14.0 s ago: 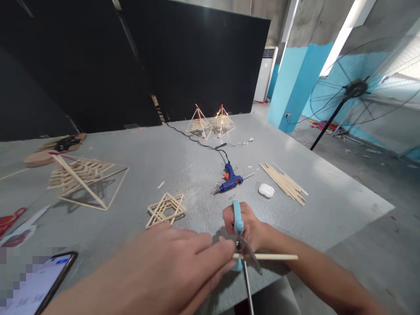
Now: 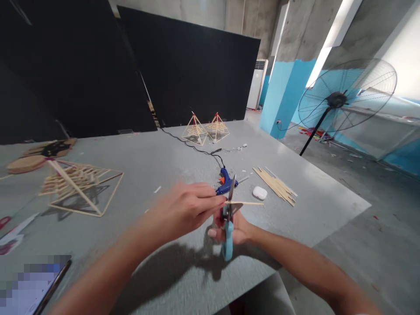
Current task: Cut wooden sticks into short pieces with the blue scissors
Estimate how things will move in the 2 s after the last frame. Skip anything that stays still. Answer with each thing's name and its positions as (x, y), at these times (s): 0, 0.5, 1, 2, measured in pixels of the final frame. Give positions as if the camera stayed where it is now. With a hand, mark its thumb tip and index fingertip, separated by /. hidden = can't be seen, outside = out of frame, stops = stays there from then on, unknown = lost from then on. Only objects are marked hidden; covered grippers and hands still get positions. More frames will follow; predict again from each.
blue-handled scissors: (229, 217) (230, 214) (229, 210) (237, 212)
left hand: (221, 202)/(221, 213) (220, 202)/(222, 205) (218, 199)/(225, 197) (221, 207)/(210, 208)
right hand: (209, 235)/(221, 227) (209, 232)/(221, 224) (209, 229)/(220, 222) (211, 223)/(218, 222)

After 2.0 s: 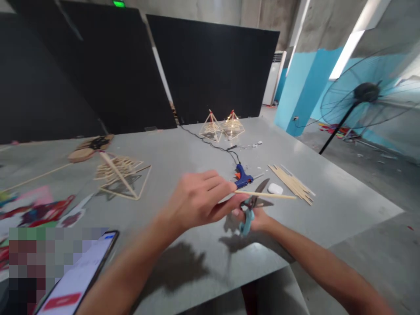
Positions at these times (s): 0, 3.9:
wooden stick: (264, 194) (208, 217)
left hand: (242, 195)/(232, 197) (192, 218)/(194, 238)
right hand: (228, 213)/(234, 213) (178, 196)/(202, 233)

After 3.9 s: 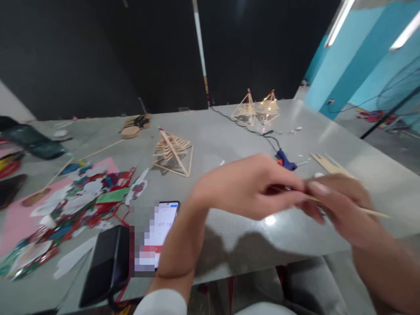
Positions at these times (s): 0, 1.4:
wooden stick: (338, 204) (353, 185)
left hand: (313, 202)/(314, 221) (335, 196)/(332, 212)
right hand: (295, 179)/(308, 217) (344, 146)/(365, 199)

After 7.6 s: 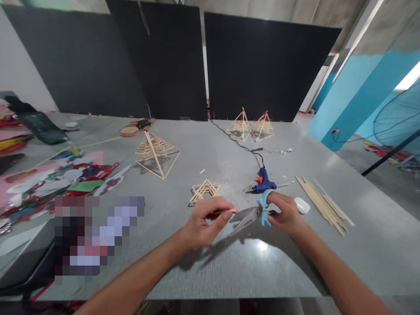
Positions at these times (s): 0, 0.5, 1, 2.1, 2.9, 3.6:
wooden stick: (233, 211) (231, 215) (231, 217) (232, 221) (231, 211) (232, 213)
left hand: (232, 213)/(234, 216) (227, 216)/(234, 214) (227, 216)/(234, 215) (229, 223)/(235, 220) (225, 210)/(231, 209) (225, 209)/(232, 209)
right hand: (266, 210)/(263, 208) (269, 206)/(268, 208) (269, 209)/(268, 210) stops

